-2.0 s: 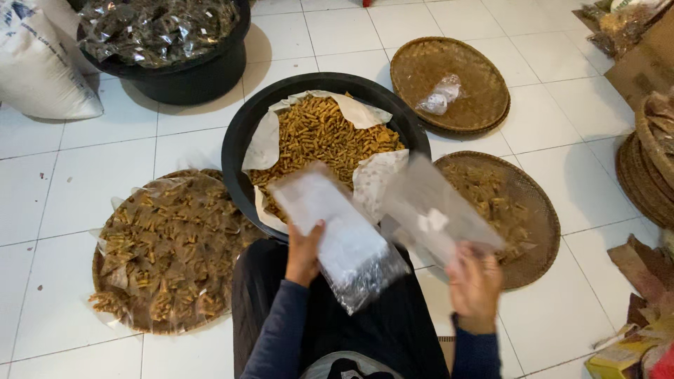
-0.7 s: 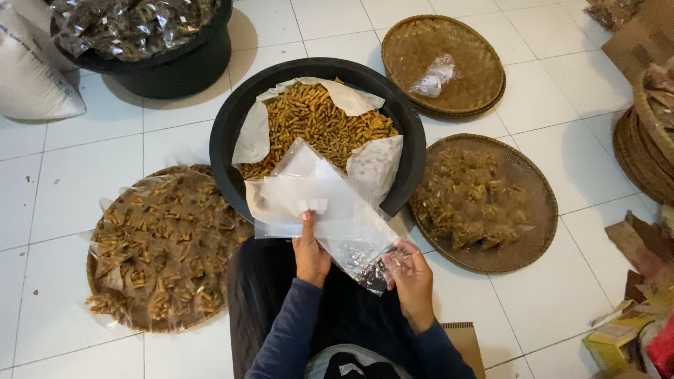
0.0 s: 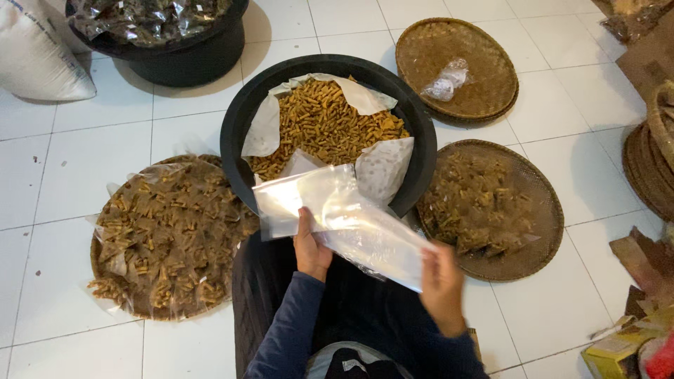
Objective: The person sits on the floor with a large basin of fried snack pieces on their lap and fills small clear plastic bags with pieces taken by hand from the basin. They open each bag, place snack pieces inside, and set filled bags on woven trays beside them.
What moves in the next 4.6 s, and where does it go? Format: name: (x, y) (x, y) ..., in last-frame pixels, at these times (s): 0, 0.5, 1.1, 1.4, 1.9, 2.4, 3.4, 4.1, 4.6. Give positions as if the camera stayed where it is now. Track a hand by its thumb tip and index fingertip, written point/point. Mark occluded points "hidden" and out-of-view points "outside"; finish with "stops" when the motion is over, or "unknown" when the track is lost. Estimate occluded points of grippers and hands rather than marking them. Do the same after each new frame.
single clear plastic bag: (303, 200) (324, 201) (288, 190) (293, 189) (254, 172) (300, 155) hidden (281, 173) (286, 182)
stack of clear plastic bags: (369, 236) (444, 227) (341, 217) (348, 213) (308, 199) (323, 205) (315, 185) (458, 215) (401, 266)
crinkled clear plastic wrapper: (342, 237) (370, 259) (370, 278) (398, 280) (444, 277) (413, 247) (413, 247) (413, 247) hidden
left hand: (302, 211)/(310, 204) (327, 218)/(333, 213) (325, 223)/(329, 214) (328, 218)/(339, 212) (291, 197)/(288, 187) (307, 189)/(300, 180) (281, 168)/(279, 172) (254, 165)/(263, 168) (264, 175)/(270, 172)
right hand: (429, 256)/(427, 253) (490, 257)/(500, 259) (400, 240)/(406, 218) (415, 262)/(413, 250) (442, 267)/(441, 257) (429, 221)/(437, 210) (323, 182)/(330, 164) (465, 223)/(467, 215) (409, 250)/(420, 245)

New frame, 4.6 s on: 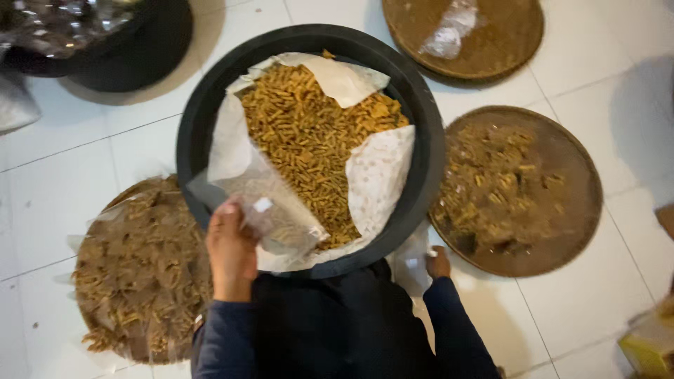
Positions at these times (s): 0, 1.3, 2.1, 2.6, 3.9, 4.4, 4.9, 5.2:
single clear plastic bag: (258, 211) (309, 227) (307, 226) (304, 209) (304, 186) (260, 189) (244, 186) (238, 185)
left hand: (228, 208)/(236, 202) (300, 213)/(293, 220) (292, 203)/(290, 201) (297, 212)/(298, 205) (288, 188)/(291, 172) (265, 195)/(270, 176) (246, 195)/(249, 174) (238, 193)/(240, 174)
right hand: (419, 245)/(432, 237) (291, 165)/(293, 139) (302, 209)/(289, 197) (312, 194)/(301, 194) (326, 201)/(308, 196) (334, 144)/(332, 147) (302, 196)/(309, 182) (291, 192)/(296, 174)

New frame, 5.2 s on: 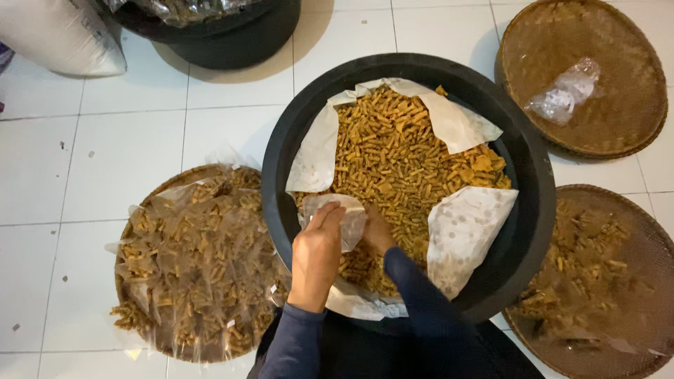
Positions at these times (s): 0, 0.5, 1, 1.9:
single clear plastic bag: (335, 219) (342, 220) (339, 217) (363, 218)
handful of fried snack pieces: hidden hidden (364, 241) (424, 209)
left hand: (333, 227)/(340, 208) (336, 228)/(345, 209) (333, 227)/(341, 202) (365, 218)/(366, 193)
right hand: (353, 217)/(361, 199) (329, 248)/(352, 217) (336, 258)/(343, 246) (427, 213)/(421, 204)

